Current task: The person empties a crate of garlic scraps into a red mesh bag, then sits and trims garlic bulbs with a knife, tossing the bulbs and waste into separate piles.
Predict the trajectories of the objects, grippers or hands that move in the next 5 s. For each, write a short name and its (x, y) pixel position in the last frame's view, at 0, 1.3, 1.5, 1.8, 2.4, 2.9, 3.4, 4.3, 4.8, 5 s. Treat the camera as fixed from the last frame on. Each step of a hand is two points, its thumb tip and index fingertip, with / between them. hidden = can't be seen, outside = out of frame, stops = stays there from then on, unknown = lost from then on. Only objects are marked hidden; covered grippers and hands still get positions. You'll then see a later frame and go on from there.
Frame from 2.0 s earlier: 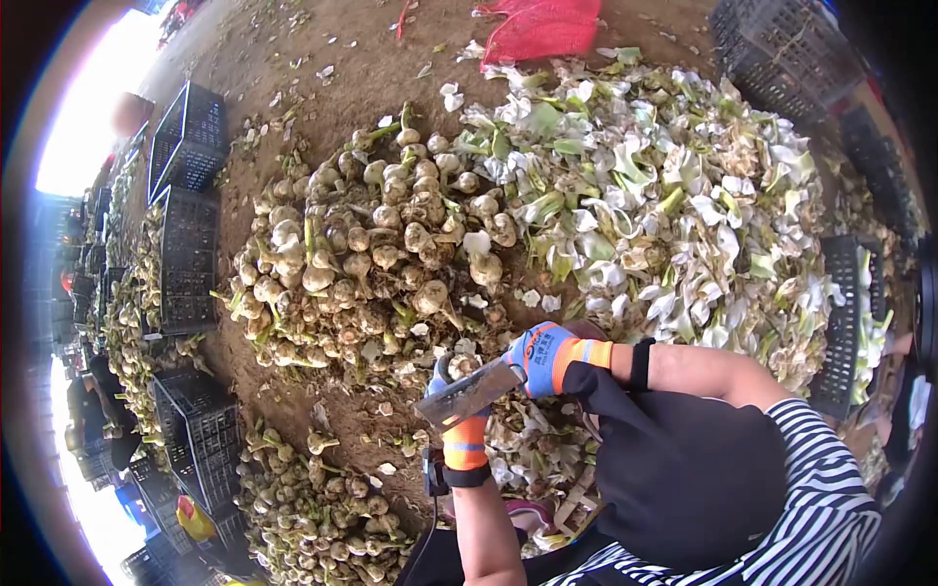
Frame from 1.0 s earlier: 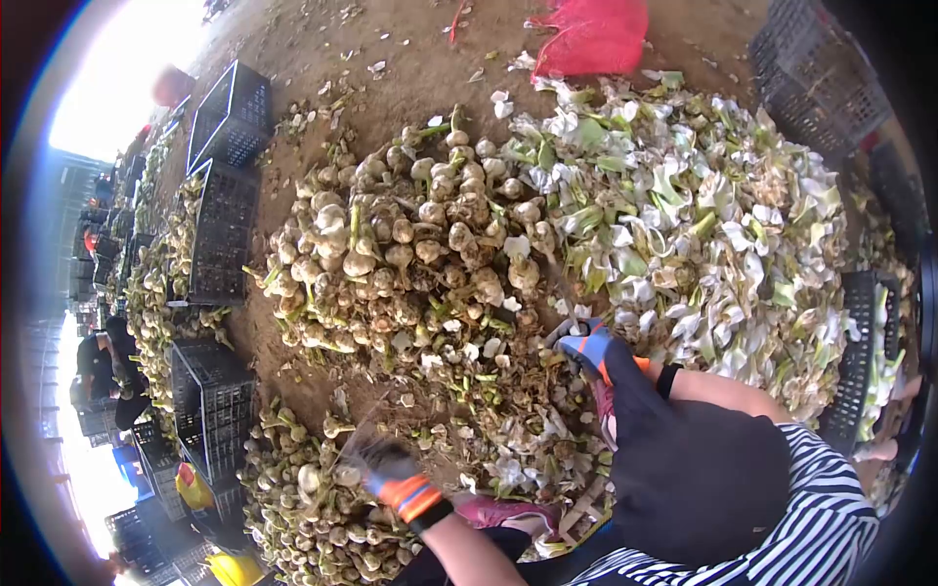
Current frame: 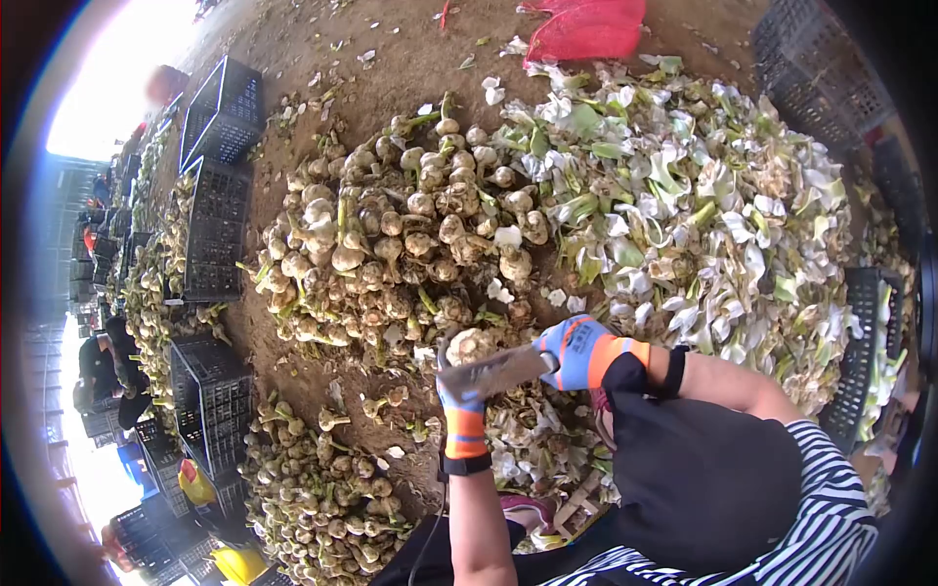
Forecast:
cleaver knife: (494, 374) (472, 412) (477, 410) (505, 286) (553, 302) (560, 292) (480, 400) (478, 334) (572, 263) (600, 264)
large garlic bulb: (472, 349) (459, 390) (458, 398) (430, 417) (289, 519) hidden hidden hidden hidden hidden
garlic bulb: (451, 312) (451, 312) (451, 312) (451, 312) (451, 312) (456, 315) (473, 368) (437, 382) hidden hidden
left hand: (476, 356)/(449, 331) (475, 383)/(440, 363) (485, 389)/(452, 372) (475, 395)/(444, 374) (309, 525)/(304, 477) (471, 325)/(435, 316) (471, 372)/(457, 350) (427, 380)/(442, 364) (441, 422)/(431, 406) (553, 291)/(556, 254)
right hand: (548, 368)/(544, 354) (528, 399)/(521, 382) (534, 396)/(523, 380) (535, 328)/(541, 323) (550, 351)/(544, 352) (550, 344)/(540, 342) (544, 396)/(532, 373) (511, 379)/(506, 377) (566, 324)/(565, 325) (583, 314)/(581, 309)

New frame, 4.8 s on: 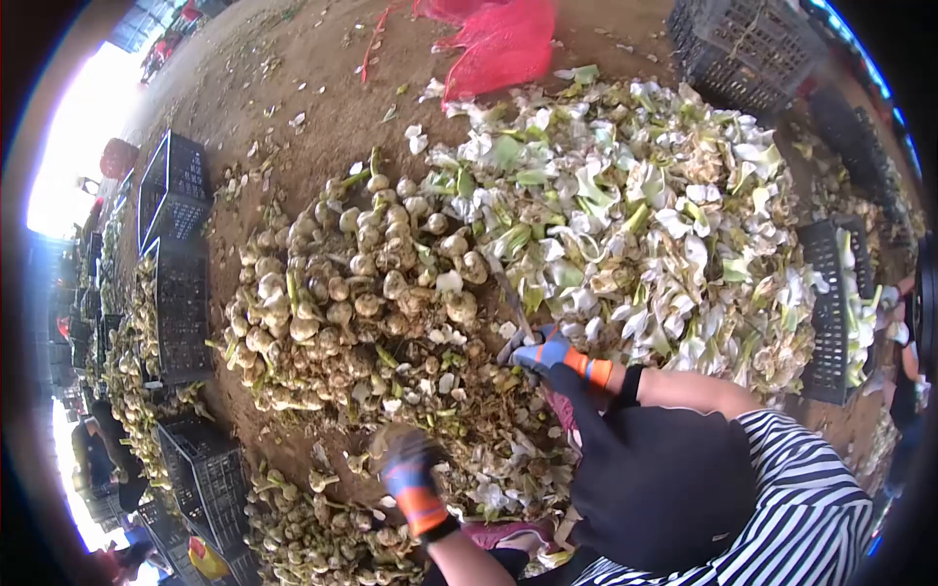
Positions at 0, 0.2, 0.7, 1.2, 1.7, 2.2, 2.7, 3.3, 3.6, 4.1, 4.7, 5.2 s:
cleaver knife: (509, 297) (536, 293) (469, 368) (455, 421) (458, 435) (445, 371) (486, 322) (491, 315) (486, 319) (497, 322) (489, 328) (485, 330)
garlic bulb with stalk: (460, 306) (460, 306) (435, 381) (452, 390) (447, 407) (393, 422) hidden hidden hidden hidden hidden hidden
left hand: (418, 468)/(406, 454) (497, 328)/(492, 292) (449, 377)/(438, 364) (423, 385)/(442, 373) (454, 410)/(431, 392) (395, 419)/(402, 401) (373, 464)/(363, 458) (350, 459)/(358, 449) (281, 483)/(267, 473) (324, 470)/(298, 462) (393, 481)/(399, 472) (407, 427)/(390, 410)
right hand: (514, 356)/(513, 358) (528, 344)/(526, 339) (520, 379)/(513, 359) (517, 409)/(507, 394) (513, 411)/(502, 398) (475, 406)/(471, 401) (495, 370)/(494, 372) (497, 372)/(491, 373) (496, 376)/(490, 374) (508, 377)/(502, 375) (496, 378)/(492, 378) (495, 382)/(489, 381)

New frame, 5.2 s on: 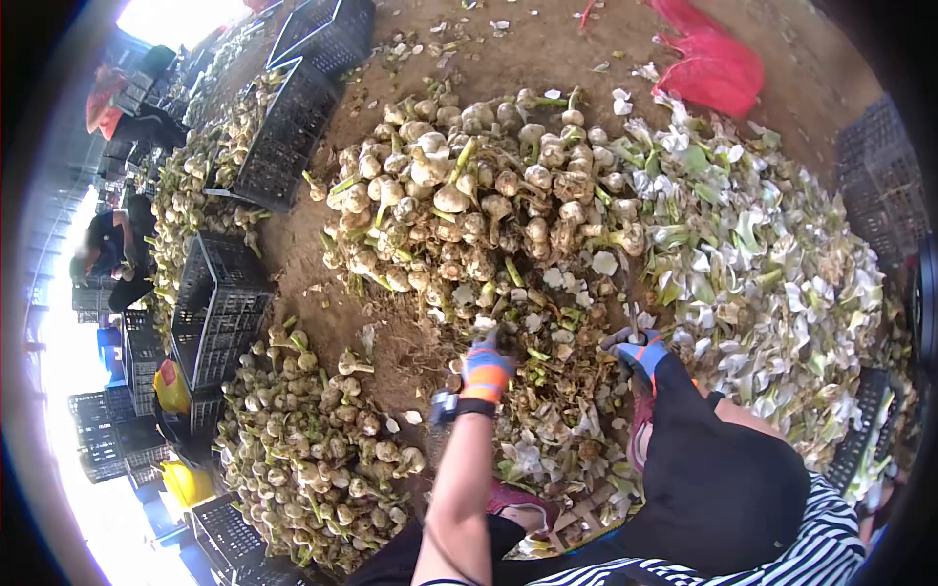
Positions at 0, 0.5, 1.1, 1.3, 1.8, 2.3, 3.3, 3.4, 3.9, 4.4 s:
cleaver knife: (630, 297) (530, 322) (788, 211) hidden (597, 243) (568, 297) (562, 270) (569, 272) (589, 184) (536, 191)
small dirty garlic bulbs: (495, 337) (497, 397) (550, 394) (492, 392) hidden hidden hidden hidden hidden hidden
left hand: (495, 351)/(485, 327) (514, 407)/(505, 382) (528, 391)/(537, 350) (465, 388)/(471, 366) (237, 340)/(247, 329) (433, 323)/(408, 317) (558, 441)/(545, 428) (521, 417)/(504, 406) (548, 402)/(533, 380) (548, 325)/(541, 293)
right hand: (614, 348)/(607, 345) (553, 382)/(541, 390) (719, 340)/(690, 325) (875, 184)/(873, 214) (589, 312)/(581, 310) (588, 330)/(586, 304) (593, 246)/(613, 224) (586, 269)/(605, 245) (597, 178)/(603, 169) (558, 242)/(564, 215)

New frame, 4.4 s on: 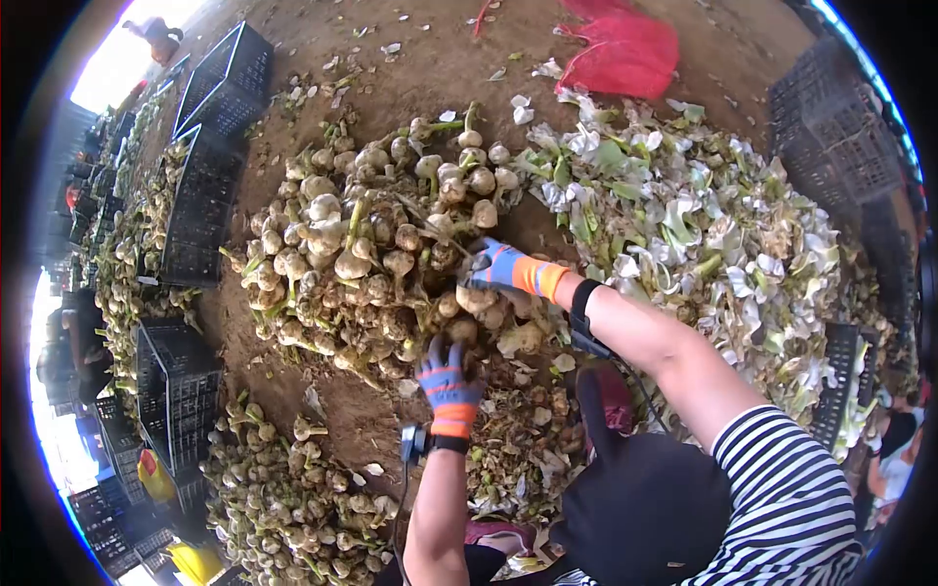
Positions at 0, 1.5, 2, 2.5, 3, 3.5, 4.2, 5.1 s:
cleaver knife: (437, 234) (523, 324) (576, 288) (578, 302) (584, 291) (584, 301) (559, 312) (562, 311)
left hand: (473, 369)/(459, 341) (326, 433)/(321, 419) (488, 325)/(482, 293) (443, 316)/(414, 287) (428, 368)/(405, 343) (463, 355)/(448, 321) (270, 384)/(269, 372) (370, 338)/(340, 330)
right hand: (467, 284)/(471, 251) (504, 396)/(484, 390) (551, 349)/(541, 342) (559, 352)/(548, 345) (562, 353)/(550, 343) (560, 351)/(547, 342) (537, 360)/(527, 353) (542, 360)/(534, 354)

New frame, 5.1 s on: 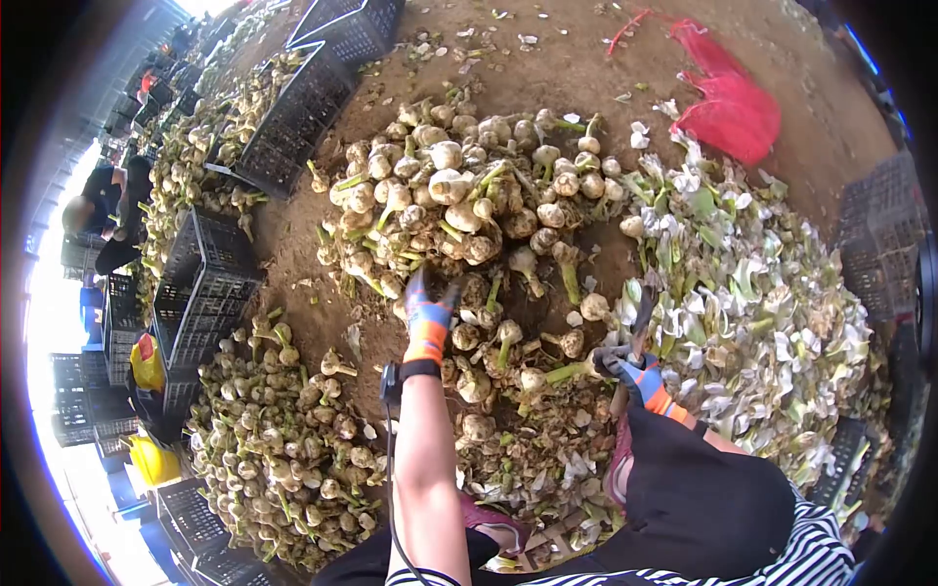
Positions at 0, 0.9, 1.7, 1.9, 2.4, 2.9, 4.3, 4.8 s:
cleaver knife: (642, 319) (640, 316) (627, 320) (633, 320) (628, 323) (613, 323) (523, 438) (515, 440)
garlic bulb: hidden hidden hidden hidden hidden (428, 420) (515, 406) (512, 405)
left hand: (451, 291)/(423, 273) (424, 305)/(408, 289) (428, 277)/(421, 265) (525, 303)/(521, 285) (387, 341)/(398, 343) (404, 403)/(384, 390) (532, 403)/(504, 379) (504, 406)/(497, 386)
right hand: (612, 359)/(605, 352) (611, 358)/(602, 351) (602, 367)/(594, 359) (607, 365)/(600, 354) (600, 363)/(594, 359) (590, 368)/(586, 363) (577, 429)/(570, 412) (573, 431)/(562, 411)

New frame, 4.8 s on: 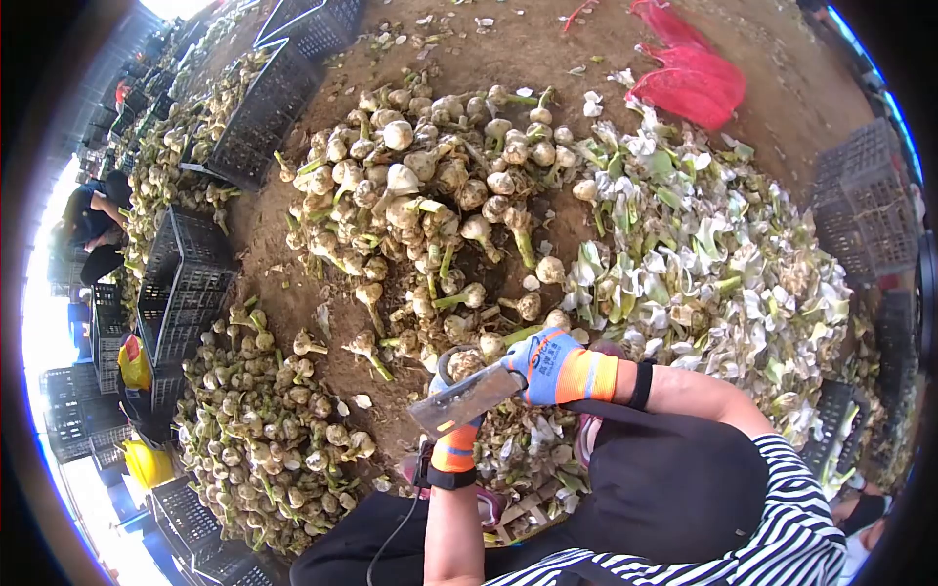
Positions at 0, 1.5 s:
cleaver knife: (467, 398) (535, 290)
left hand: (460, 369)/(454, 350) (316, 352)/(322, 359)
right hand: (524, 388)/(514, 368) (539, 337)/(535, 337)

